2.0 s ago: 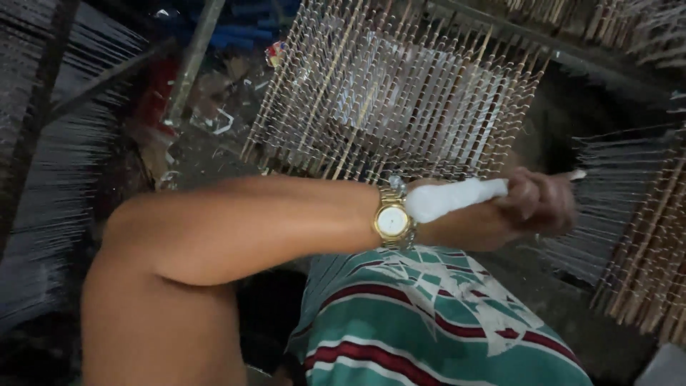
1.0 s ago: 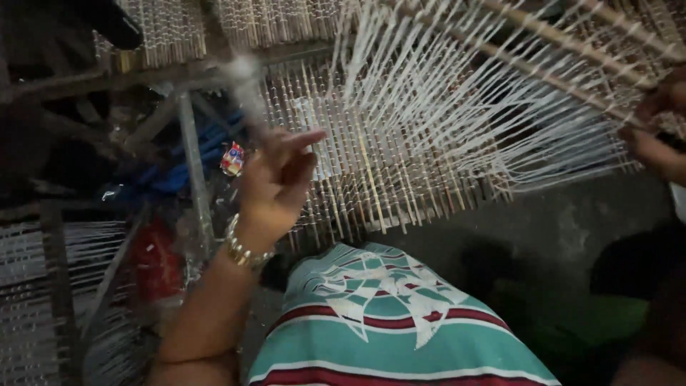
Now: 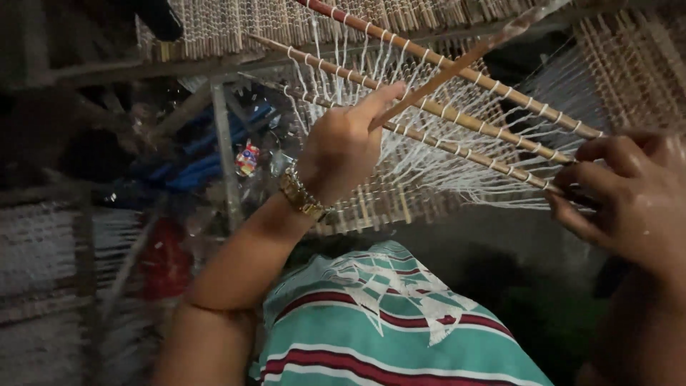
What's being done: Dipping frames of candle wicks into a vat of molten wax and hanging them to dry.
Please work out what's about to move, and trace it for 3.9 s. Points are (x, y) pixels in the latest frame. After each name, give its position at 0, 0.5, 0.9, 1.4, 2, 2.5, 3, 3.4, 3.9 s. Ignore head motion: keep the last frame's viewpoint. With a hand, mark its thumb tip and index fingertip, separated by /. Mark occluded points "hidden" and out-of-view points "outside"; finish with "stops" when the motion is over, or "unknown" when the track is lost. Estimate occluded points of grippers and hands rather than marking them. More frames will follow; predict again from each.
wax-coated wooden stick: (445, 76) (314, 164) (309, 213) (255, 161) (305, 241) (299, 219) (329, 231) (248, 136) (242, 132)
bunch of three wooden rods with white wicks: (429, 118) (312, 169) (268, 173) (281, 166) (258, 164) (253, 163) (246, 187) (261, 194) (278, 202)
left hand: (371, 114)/(396, 83) (246, 181)/(275, 149) (234, 209)/(270, 183) (203, 184)/(224, 161) (233, 228)/(262, 206) (238, 223)/(260, 199) (258, 223)/(286, 187) (202, 168)/(230, 140) (200, 161)/(223, 131)
right hand: (550, 192)/(562, 182) (386, 269)/(398, 266) (341, 281)/(350, 277) (353, 278)/(361, 275) (337, 274)/(341, 270) (329, 275)/(335, 268) (315, 291)/(323, 286) (328, 303)/(335, 292) (346, 310)/(351, 305)

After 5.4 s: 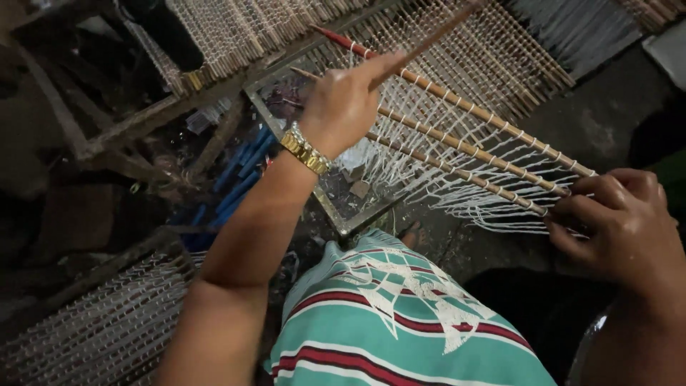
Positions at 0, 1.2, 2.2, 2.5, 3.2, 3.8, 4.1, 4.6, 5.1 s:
wax-coated wooden stick: (407, 59) (581, 185) outside outside outside outside outside (454, 353) (401, 361)
bunch of three wooden rods with white wicks: (445, 147) (600, 262) outside outside outside outside outside outside outside
left hand: (371, 86)/(397, 55) (482, 196)/(529, 184) (627, 363)/outside outside outside outside outside outside/(444, 373) outside/(383, 383)
right hand: (554, 217)/(557, 214) outside outside outside outside outside outside outside outside

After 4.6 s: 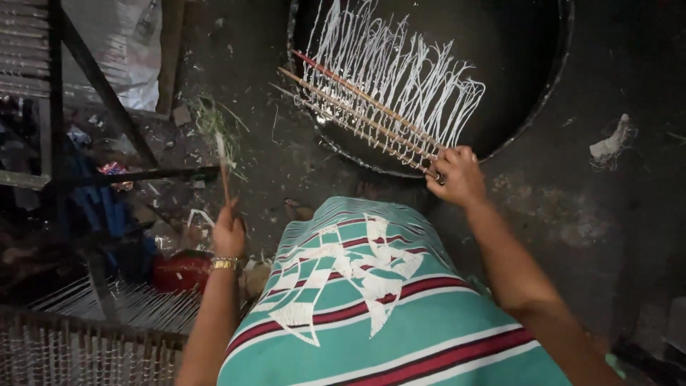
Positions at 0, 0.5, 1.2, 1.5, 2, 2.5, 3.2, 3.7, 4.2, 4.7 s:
wax-coated wooden stick: (225, 180) (242, 216) (278, 116) (288, 117) (290, 118) (310, 112) (348, 105) (367, 116) (236, 162) (248, 208)
bunch of three wooden rods with white wicks: (375, 105) (380, 89) (391, 46) (390, 47) (383, 48) (376, 46) (379, 49) (381, 42) (386, 46) (387, 45)
left hand: (239, 222)/(234, 200) (254, 244)/(247, 241) (257, 165)/(256, 146) (262, 167)/(264, 138) (268, 171)/(266, 141) (284, 154)/(287, 129) (314, 149)/(323, 122) (330, 155)/(340, 132) (236, 202)/(235, 188) (246, 242)/(245, 231)
right hand: (426, 178)/(437, 173) (447, 160)/(458, 154) (479, 106)/(486, 99) (473, 109)/(480, 99) (467, 112)/(480, 103) (458, 118)/(471, 110) (451, 119)/(463, 110) (447, 116)/(459, 112) (443, 124)/(452, 117) (443, 124)/(452, 116)

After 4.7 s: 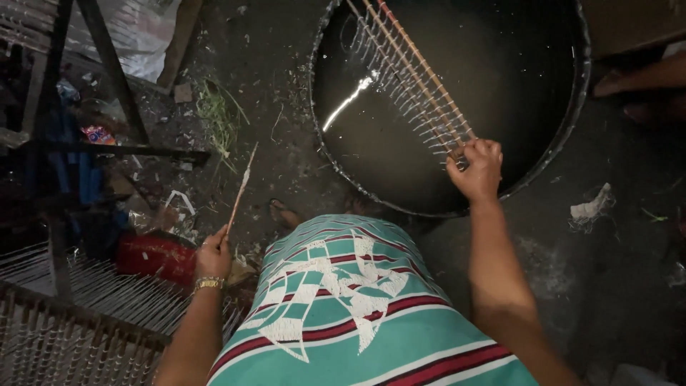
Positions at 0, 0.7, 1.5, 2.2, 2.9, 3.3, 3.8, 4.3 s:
wax-coated wooden stick: (237, 204) (235, 205) (257, 176) (413, 138) (396, 131) (378, 138) (406, 83) (370, 137)
bunch of three wooden rods with white wicks: (409, 75) (415, 83) (417, 76) (552, 6) outside outside outside outside
left hand: (228, 238)/(229, 226) (221, 239)/(224, 226) (235, 216)/(242, 200) (355, 172)/(370, 151) (361, 154)/(375, 139) (320, 181)/(333, 161) (353, 134)/(362, 104) (329, 166)/(349, 149)
right hand: (447, 162)/(458, 156) (446, 158)/(456, 156) (456, 153)/(471, 150) (659, 108)/(674, 99) outside outside outside outside

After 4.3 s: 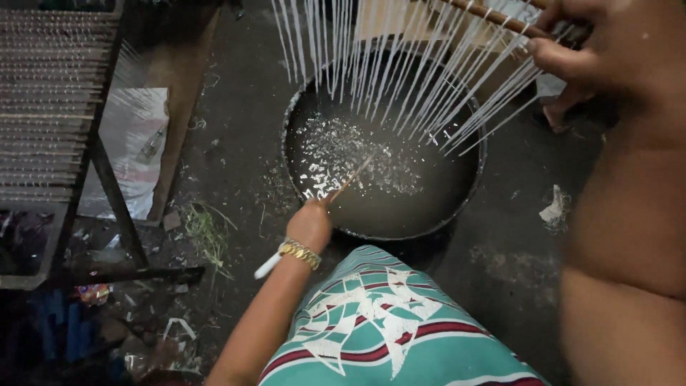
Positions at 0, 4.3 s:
wax-coated wooden stick: (343, 187) (310, 167)
bunch of three wooden rods with white wicks: (413, 32) (409, 55)
left hand: (318, 218)/(330, 202) (289, 218)/(288, 197)

